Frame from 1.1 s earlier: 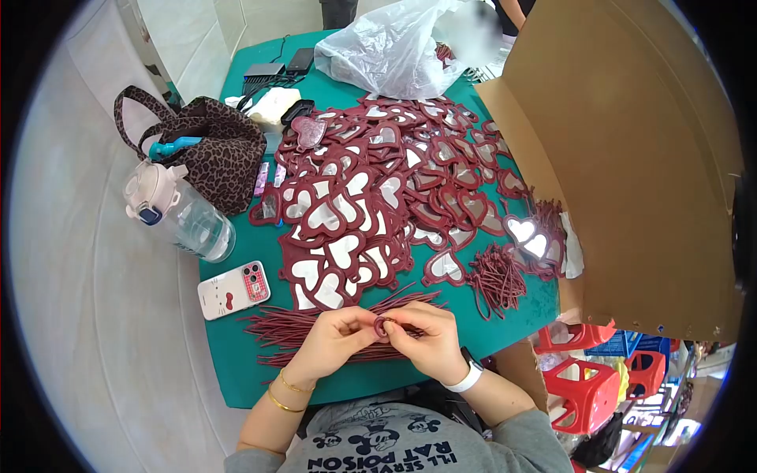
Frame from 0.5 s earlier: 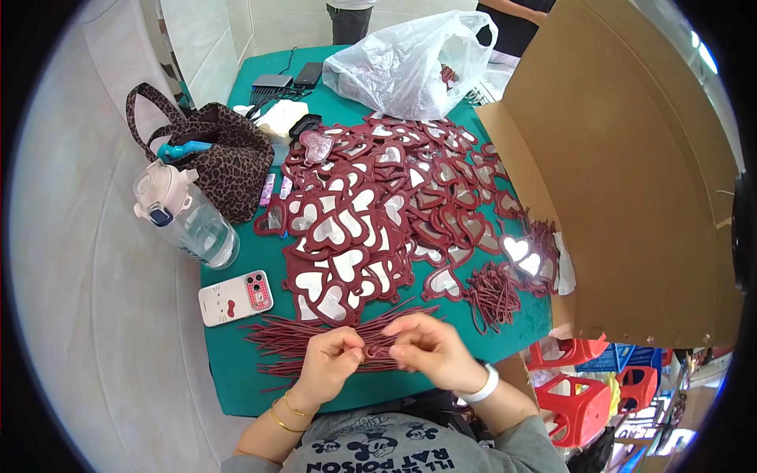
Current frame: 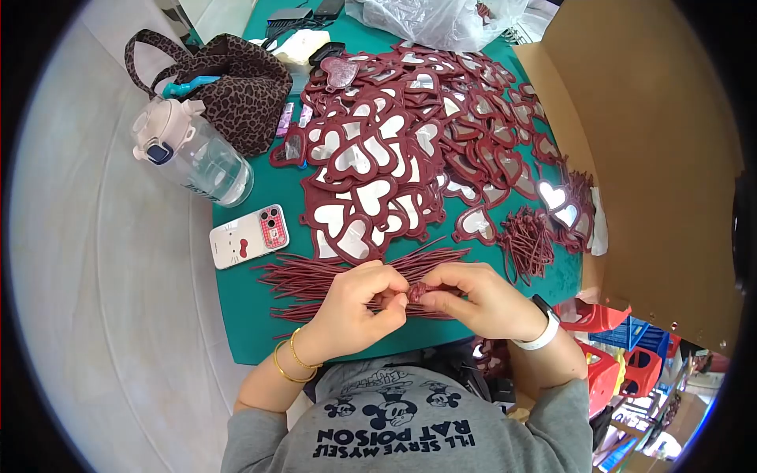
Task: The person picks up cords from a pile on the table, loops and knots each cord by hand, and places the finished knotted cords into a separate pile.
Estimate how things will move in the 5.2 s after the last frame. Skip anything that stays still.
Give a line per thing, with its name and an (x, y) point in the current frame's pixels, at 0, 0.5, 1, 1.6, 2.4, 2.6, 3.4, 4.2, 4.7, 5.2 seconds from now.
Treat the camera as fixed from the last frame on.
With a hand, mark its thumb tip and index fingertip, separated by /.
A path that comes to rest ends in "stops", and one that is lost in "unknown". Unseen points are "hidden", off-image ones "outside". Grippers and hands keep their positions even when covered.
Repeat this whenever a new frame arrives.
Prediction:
dark red cord: (415, 292) (415, 300) (424, 303) (425, 312) (419, 316) (414, 340) (403, 385) hidden hidden hidden
left hand: (401, 302)/(401, 297) (400, 306)/(398, 300) (408, 309)/(404, 304) (411, 320)/(409, 316) (420, 330)/(416, 314) (410, 348)/(402, 335) (396, 394)/(366, 380) (375, 343)/(381, 317) (387, 301)/(391, 290) (366, 297)/(369, 286)
right hand: (426, 300)/(422, 290) (426, 305)/(425, 301) (428, 311)/(428, 302) (436, 321)/(432, 312) (426, 321)/(427, 316) (424, 340)/(426, 333) (422, 371)/(424, 362) (496, 270)/(498, 267) (482, 275)/(489, 258) (411, 306)/(417, 295)

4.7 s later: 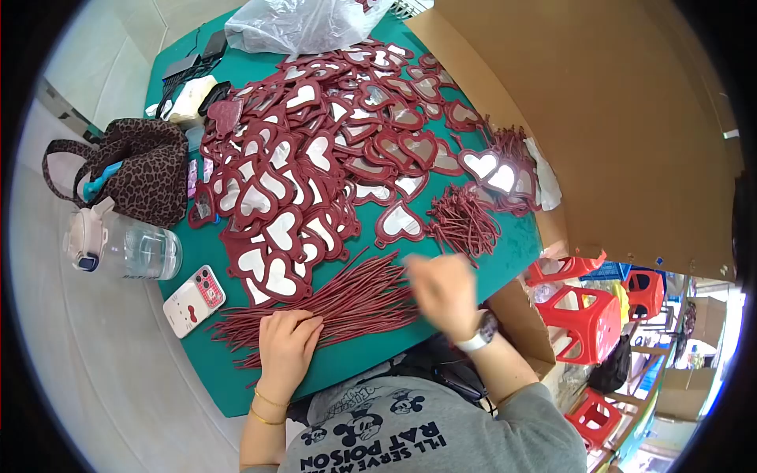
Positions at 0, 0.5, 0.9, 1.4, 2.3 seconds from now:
dark red cord: hidden (311, 330) (305, 305) (324, 320) (273, 295)
left hand: (322, 331)/(321, 320) (293, 337)/(289, 327) (297, 322)/(301, 311) (300, 321)/(301, 308) (277, 310)/(271, 301)
right hand: (411, 278)/(411, 260) (332, 338)/(333, 326) (318, 322)/(315, 317) (328, 327)/(335, 311) (281, 284)/(274, 277)

